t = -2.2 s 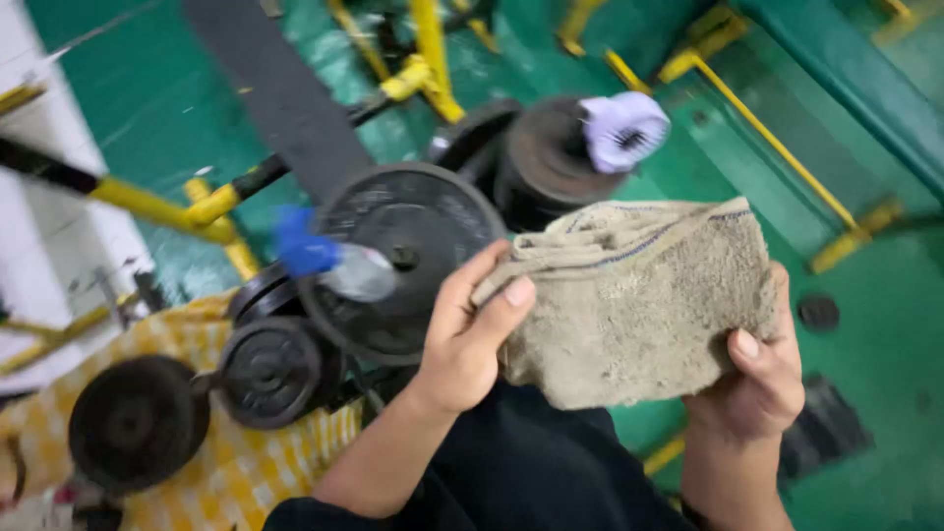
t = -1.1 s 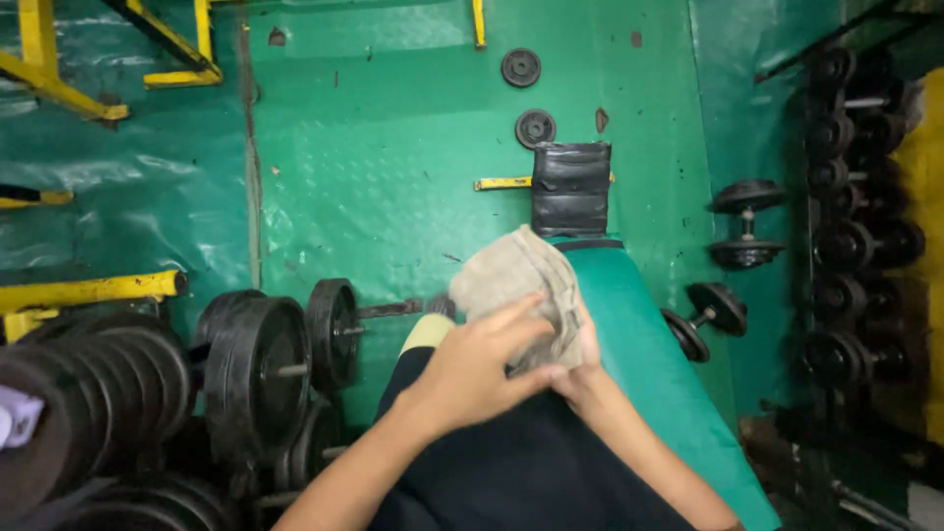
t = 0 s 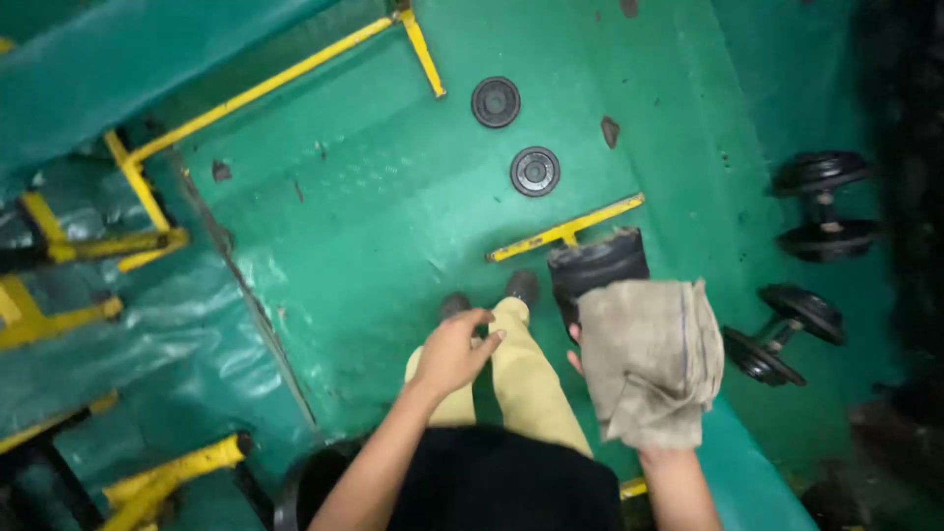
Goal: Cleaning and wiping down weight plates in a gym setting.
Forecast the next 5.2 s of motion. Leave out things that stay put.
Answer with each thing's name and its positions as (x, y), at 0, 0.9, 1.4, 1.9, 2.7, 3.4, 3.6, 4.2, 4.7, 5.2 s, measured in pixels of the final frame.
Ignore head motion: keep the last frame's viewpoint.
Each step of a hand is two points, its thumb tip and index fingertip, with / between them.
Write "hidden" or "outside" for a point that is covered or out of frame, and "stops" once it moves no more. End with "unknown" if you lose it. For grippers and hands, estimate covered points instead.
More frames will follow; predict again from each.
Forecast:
beige cleaning cloth: (649, 361) hidden hidden (562, 370) (487, 445) outside outside outside outside outside
small black weight plate: (535, 171) (539, 168) (542, 182) (472, 249) hidden hidden hidden outside outside outside
left hand: (495, 332)/(485, 317) (534, 217)/(532, 180) (537, 226)/(537, 197) (457, 265)/(456, 261) outside outside outside outside outside outside

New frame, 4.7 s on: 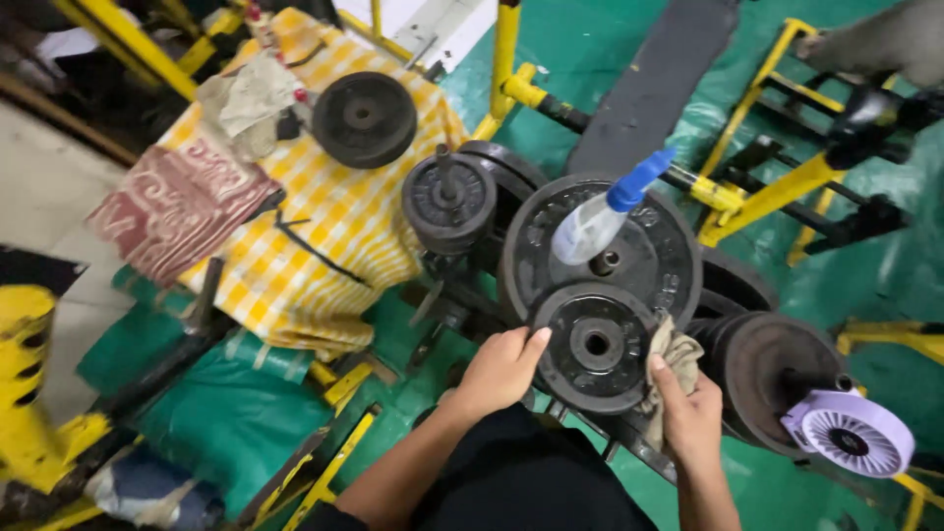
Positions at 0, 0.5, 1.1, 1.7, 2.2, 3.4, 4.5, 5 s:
beige cleaning cloth: (671, 369) (692, 350) (654, 385) (646, 373) (638, 375) (643, 380) (644, 370) (649, 374)
small black weight plate: (596, 345) (596, 306) (599, 308) (604, 296) (606, 292) (602, 299) (584, 291) (586, 302)
clear spray bottle with blue nozzle: (605, 215) (605, 215) (605, 215) (610, 158) (525, 264) (510, 303) (527, 352) (475, 343)
left hand: (548, 331)/(536, 344) (539, 313)/(546, 342) (542, 317)/(547, 346) (624, 198)/(610, 159) (559, 281)/(546, 252) (550, 280)/(566, 252) (605, 333)/(581, 345) (542, 319)/(521, 327)
right hand: (659, 363)/(653, 359) (677, 354)/(685, 348) (645, 377)/(651, 371) (631, 355)/(639, 338) (619, 353)/(627, 333) (616, 380)/(628, 363) (626, 369)/(632, 354) (636, 366)/(638, 362)

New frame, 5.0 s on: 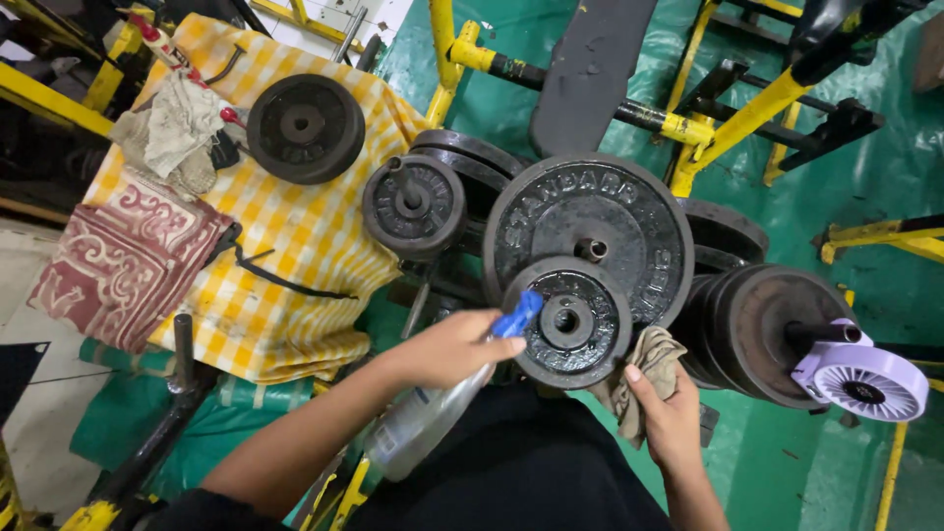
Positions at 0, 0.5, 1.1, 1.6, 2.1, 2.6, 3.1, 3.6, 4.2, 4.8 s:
beige cleaning cloth: (646, 376) (719, 340) (644, 329) (582, 308) (581, 313) (584, 324) (604, 331) (601, 379) (619, 369) (610, 383)
clear spray bottle with blue nozzle: (445, 395) (501, 178) (599, 186) (578, 195) stops
left hand: (521, 347)/(501, 353) (531, 168)/(506, 110) (623, 227)/(601, 127) (552, 391)/(509, 280) (562, 382)/(513, 270) (564, 390)/(520, 281) (563, 397)/(526, 278) (560, 402)/(526, 286) stops
right hand: (631, 370)/(634, 362) (704, 361)/(697, 351) (635, 359)/(638, 348) (532, 337)/(544, 291) (560, 345)/(558, 287) (574, 363)/(566, 306) (610, 374)/(608, 315) (610, 425)/(586, 364) (638, 401)/(611, 354) (623, 419)/(600, 367)

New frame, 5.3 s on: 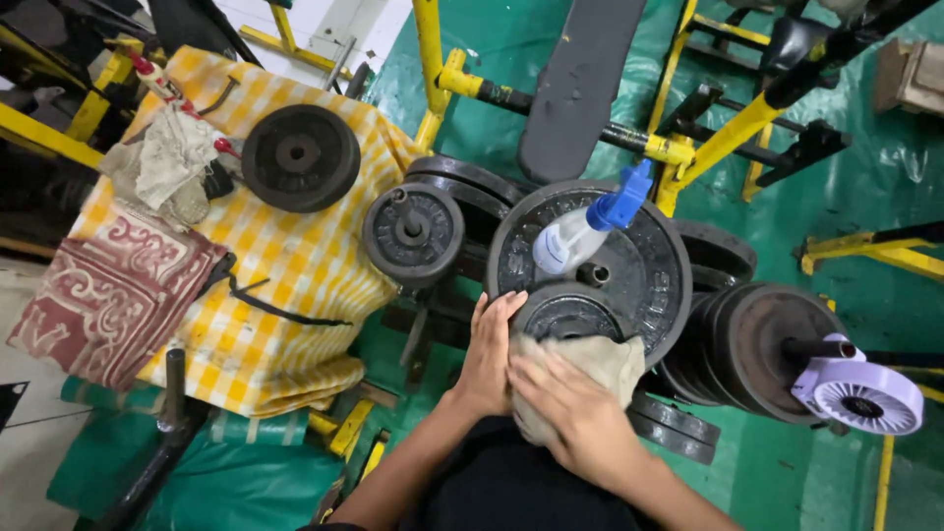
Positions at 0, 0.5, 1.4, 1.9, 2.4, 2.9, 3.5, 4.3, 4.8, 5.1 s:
beige cleaning cloth: (580, 381) (625, 323) (566, 339) (568, 326) (596, 388) (615, 390) (608, 307) (592, 324) (634, 354) (596, 313)
left hand: (546, 380)/(505, 303) (562, 417)/(500, 296) (559, 414)/(476, 294) (558, 404)/(477, 298) (557, 388)/(488, 293) (556, 407)/(482, 300) (521, 359)/(507, 335) (503, 357)/(530, 347) (509, 341)/(534, 358) (507, 337)/(538, 352)
right hand: (548, 429)/(512, 371) (615, 337)/(603, 282) (582, 330)/(588, 291) (545, 366)/(518, 317) (586, 434)/(554, 398) (622, 425)/(595, 393) (616, 335)/(603, 284) (546, 346)/(515, 302) (638, 397)/(610, 350) (557, 351)/(524, 306)

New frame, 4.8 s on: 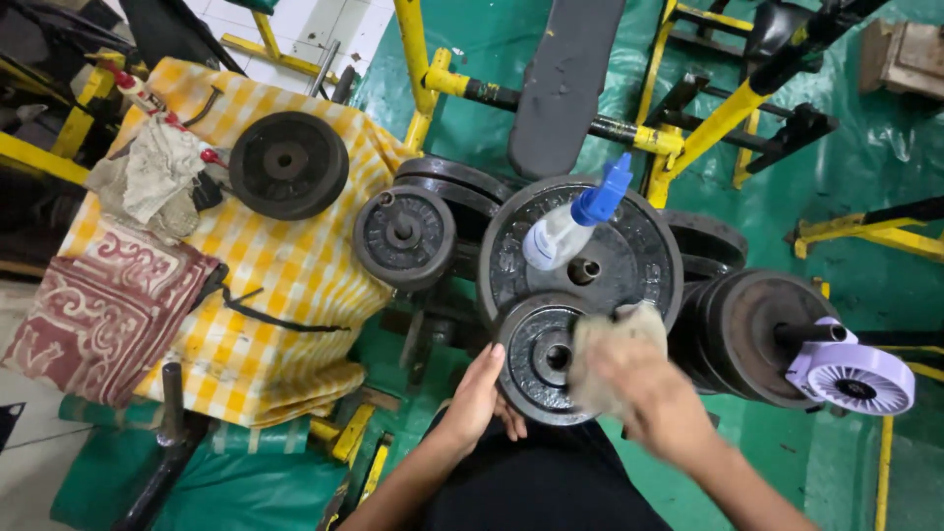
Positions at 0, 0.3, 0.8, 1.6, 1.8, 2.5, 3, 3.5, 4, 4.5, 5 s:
beige cleaning cloth: (617, 358) (579, 319) (606, 373) (605, 387) (610, 332) (592, 356) (582, 371) (589, 324) (560, 318) (604, 396) (585, 320)
small black weight plate: (556, 358) (562, 358) (538, 340) (562, 334) (558, 339) (560, 327) (567, 330) (571, 334) (574, 338) (572, 334) (564, 331)
left hand: (493, 346)/(520, 363) (492, 342)/(523, 357) (471, 327)/(493, 351) (489, 328)/(519, 348) (489, 328)/(520, 348) (491, 325)/(521, 348) (498, 324)/(521, 340) (502, 325)/(530, 347) (504, 330)/(532, 348) (510, 322)/(528, 346) (503, 323)/(524, 346)
right hand: (621, 401)/(594, 355) (541, 357)/(508, 312) (621, 419)/(588, 381) (616, 428)/(581, 391) (616, 369)/(594, 321) (566, 403)/(566, 336) (568, 435)/(522, 383) (566, 345)/(548, 294) (540, 349)/(514, 300) (613, 441)/(572, 415) (538, 343)/(516, 305)

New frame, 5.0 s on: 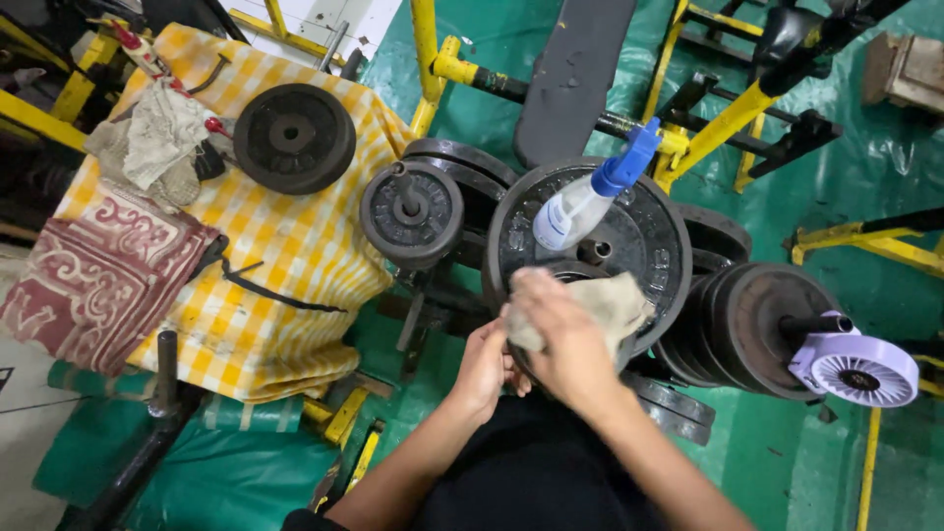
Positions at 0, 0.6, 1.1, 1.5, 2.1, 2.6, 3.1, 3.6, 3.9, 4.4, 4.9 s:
beige cleaning cloth: (587, 313) (626, 367) (574, 370) (631, 364) (569, 382) (559, 381) (592, 319) (625, 348) (595, 331) (621, 367) (606, 348)
small black weight plate: (566, 324) (572, 326) (577, 333) (578, 340) (582, 332) (576, 325) (579, 327) (575, 324) (566, 316) (569, 320) (553, 338)
left hand: (505, 314)/(526, 339) (503, 311)/(530, 337) (502, 322)/(529, 328) (506, 325)/(536, 355) (509, 320)/(537, 339) (501, 315)/(531, 325) (506, 316)/(534, 344) (503, 315)/(532, 343) (496, 311)/(528, 323) (514, 321)/(523, 340) (508, 332)/(515, 330)
right hand: (539, 334)/(518, 295) (621, 394)/(606, 354) (542, 401)/(513, 342) (661, 383)/(624, 326) (577, 401)/(540, 344) (562, 407)/(533, 348) (589, 336)/(588, 277) (657, 376)/(622, 319) (551, 359)/(527, 301) (640, 391)/(610, 353) (633, 360)/(614, 312)

